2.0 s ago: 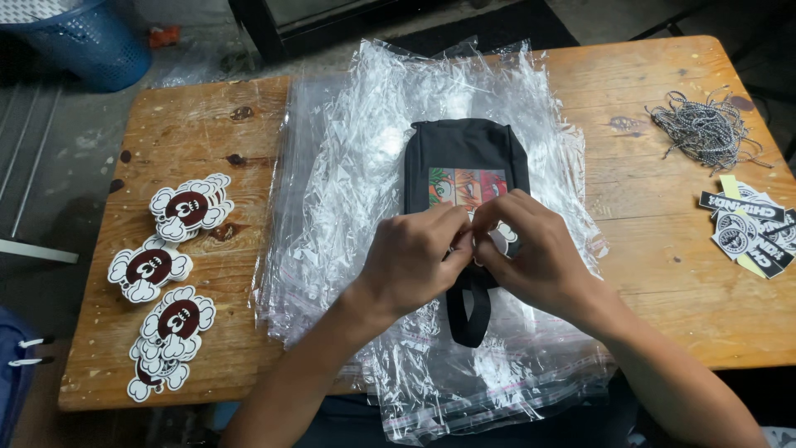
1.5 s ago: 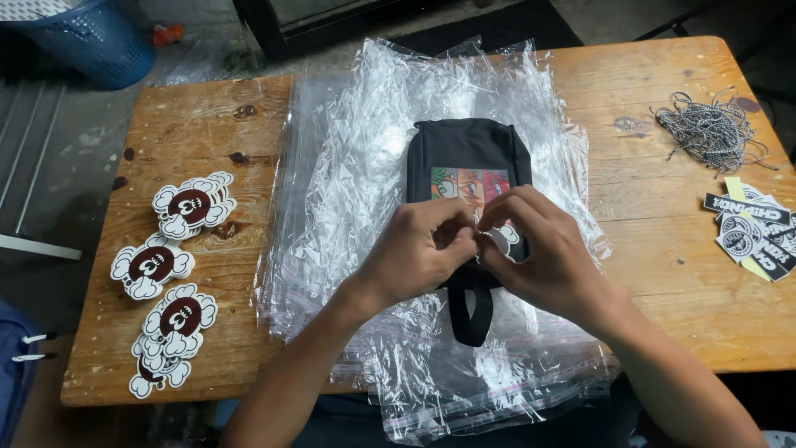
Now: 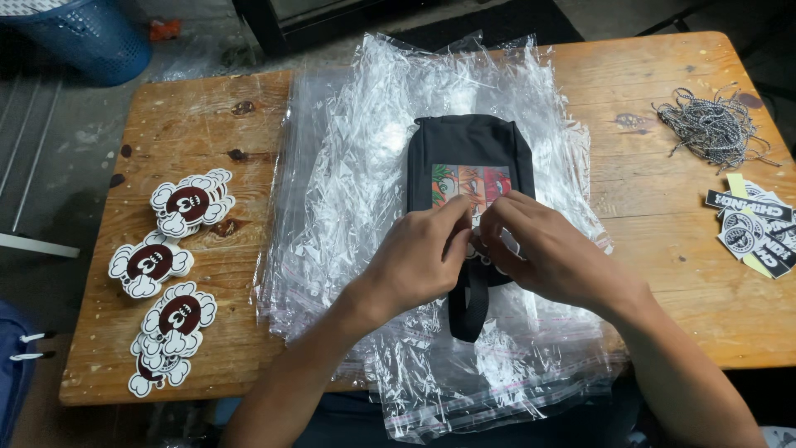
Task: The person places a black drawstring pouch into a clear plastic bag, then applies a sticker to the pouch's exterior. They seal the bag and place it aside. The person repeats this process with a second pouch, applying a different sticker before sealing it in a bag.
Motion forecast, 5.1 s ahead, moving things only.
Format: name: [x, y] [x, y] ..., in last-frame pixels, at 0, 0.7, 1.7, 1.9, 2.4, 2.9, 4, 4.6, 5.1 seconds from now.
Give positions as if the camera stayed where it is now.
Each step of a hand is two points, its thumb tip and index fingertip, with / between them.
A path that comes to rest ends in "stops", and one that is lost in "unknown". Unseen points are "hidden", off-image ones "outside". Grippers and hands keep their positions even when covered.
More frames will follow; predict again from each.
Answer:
black pouch with colorful print: [470, 197] [470, 197] [471, 200] [475, 187] [546, 226] [582, 319] [633, 363] [611, 325] [545, 237]
skull and crossbones tag: [495, 244] [495, 251] [471, 222] [477, 195] [544, 258] [578, 319] [635, 373] [561, 324] [526, 243]
clear plastic bag: [455, 221] [455, 221] [455, 221] [455, 221] [455, 221] [446, 239] [465, 236] [472, 246] [466, 259]
left hand: [468, 232]/[474, 229] [460, 245]/[484, 245] [439, 210]/[406, 175] [460, 210]/[396, 153] [495, 265]/[431, 253] [440, 301]/[429, 289] [499, 253]/[489, 264] [540, 279]/[528, 284] [549, 285]/[547, 284]
right hand: [487, 242]/[487, 239] [481, 269]/[488, 256] [506, 222]/[528, 169] [524, 199]/[556, 128] [612, 326]/[577, 250] [641, 339]/[623, 309] [749, 384]/[730, 372] [647, 351]/[620, 320] [568, 267]/[550, 247]

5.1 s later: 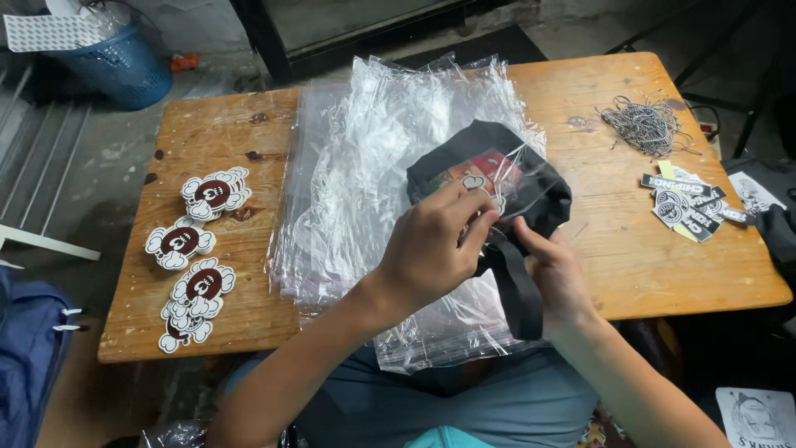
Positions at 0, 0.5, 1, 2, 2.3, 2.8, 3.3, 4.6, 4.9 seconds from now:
black pouch with colorful print: [491, 187] [477, 153] [475, 162] [481, 172] [480, 171] [476, 180] stops
skull and crossbones tag: [478, 190] [454, 162] [454, 175] [467, 168] [463, 175] [467, 195] stops
left hand: [491, 213]/[492, 216] [492, 237]/[494, 233] [398, 294]/[380, 239] [380, 285]/[381, 282] [372, 284]/[374, 283] [377, 289]/[378, 290] [406, 292]/[394, 257] [441, 258]/[434, 189] [440, 260]/[442, 190]
right hand: [515, 215]/[503, 205] [497, 170]/[481, 178] [482, 214]/[487, 180] [488, 249]/[508, 215] [499, 246]/[496, 217] [498, 263]/[516, 228] [555, 313]/[568, 285] [535, 206]/[540, 162] [665, 217]/[675, 200]

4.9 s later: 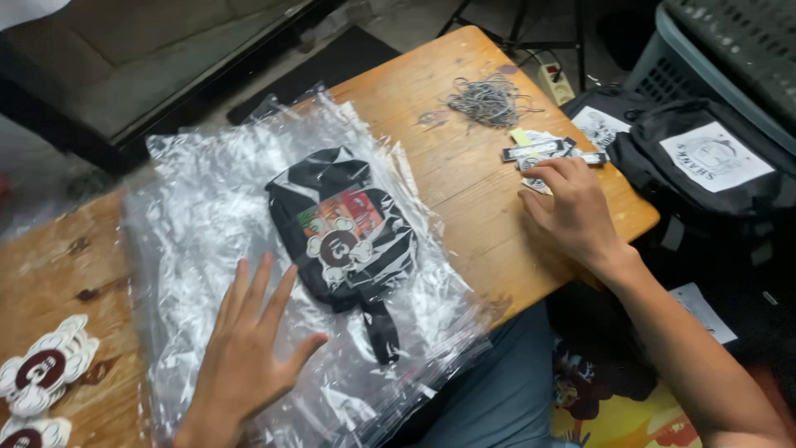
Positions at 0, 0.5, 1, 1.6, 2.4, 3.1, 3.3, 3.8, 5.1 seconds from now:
clear plastic bag: [305, 261] [305, 261] [305, 261] [305, 261] [291, 278] [284, 284] [282, 286] [291, 285] [281, 252]
round black and white sticker: [529, 181] [541, 174] [489, 243] [376, 394] hidden hidden hidden [312, 255] [312, 255]
left hand: [324, 340]/[294, 266] [334, 341]/[321, 293] [356, 434]/[333, 366] [347, 408]/[328, 390] [319, 355]/[313, 352] [311, 358]/[304, 357] [326, 367]/[309, 358] [328, 421]/[306, 382] [239, 405]/[238, 402]
right hand: [524, 194]/[526, 176] [531, 187]/[539, 182] [552, 205]/[550, 205] [442, 427]/[403, 374] [321, 390]/[308, 338] [326, 299]/[313, 239] [321, 332]/[314, 252] [415, 416]/[393, 385] [440, 272]/[424, 274]

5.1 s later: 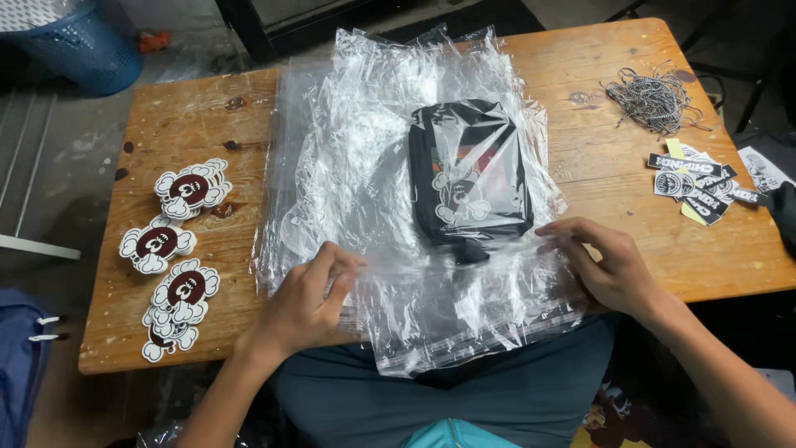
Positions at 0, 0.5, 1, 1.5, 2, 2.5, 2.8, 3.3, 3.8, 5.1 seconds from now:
black pouch with colorful print: [470, 172] [470, 172] [470, 172] [470, 172] [470, 172] [470, 172] [470, 172] [510, 171] outside outside
clear plastic bag: [433, 162] [437, 156] [439, 154] [438, 156] [436, 155] [435, 157] [438, 154] [504, 105] outside outside
left hand: [353, 276]/[351, 274] [354, 230]/[355, 235] [350, 223]/[353, 227] [354, 231]/[353, 234] [365, 236]/[337, 217] [425, 262]/[457, 234] [436, 238]/[460, 218] [350, 229]/[317, 181] outside outside
right hand: [563, 239]/[544, 235] [570, 205]/[551, 217] [572, 200]/[560, 219] [562, 197]/[565, 207] [546, 202]/[555, 199] [553, 202]/[558, 197] [488, 252]/[488, 202] [560, 171]/[578, 158] outside/[268, 390] outside

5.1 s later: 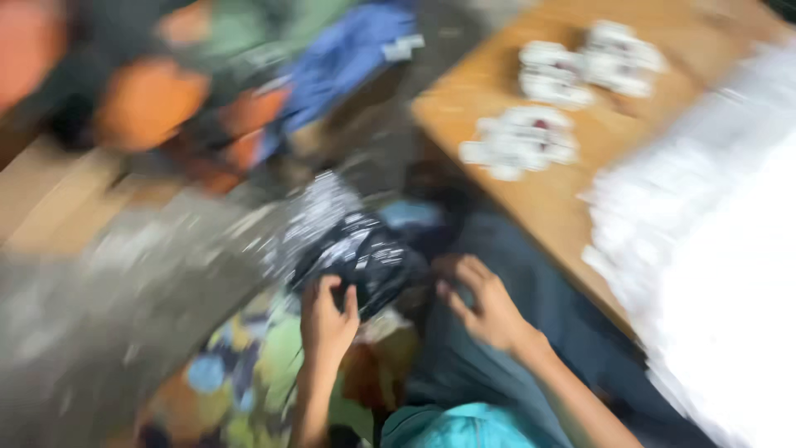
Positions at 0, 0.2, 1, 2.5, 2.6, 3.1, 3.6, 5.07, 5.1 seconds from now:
left hand: [350, 289]/[339, 283] [459, 375]/[458, 371] outside outside outside outside outside outside outside
right hand: [437, 290]/[433, 277] [548, 390]/[540, 381] outside outside outside outside outside outside outside

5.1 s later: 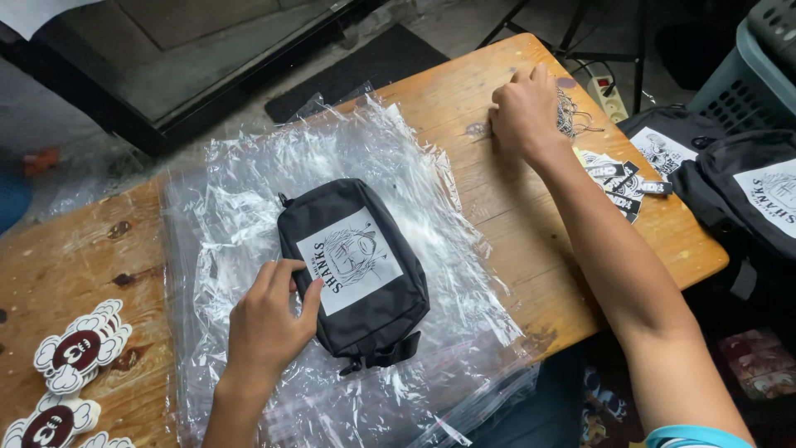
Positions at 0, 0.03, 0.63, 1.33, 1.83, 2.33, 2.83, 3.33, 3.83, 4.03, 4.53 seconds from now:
thin black and white string: [547, 109] [545, 109] [431, 131] hidden hidden [161, 432] [356, 250] [340, 282] [350, 272] stops
skull and crossbones tag: outside outside outside outside outside outside [316, 244] [306, 282] [327, 272] stops
left hand: [321, 286]/[304, 271] [321, 287]/[305, 271] [250, 347]/[229, 305] outside outside outside/[7, 440] [323, 282]/[293, 218] [318, 296]/[320, 275] [322, 285]/[330, 265] [322, 285]/[332, 264] [316, 287]/[328, 265]
right hand: [497, 106]/[496, 105] [499, 105]/[496, 110] [406, 59]/[421, 60] outside outside [170, 442]/[144, 429] [350, 254]/[344, 249] [351, 274]/[327, 247] [353, 277]/[351, 273] stops

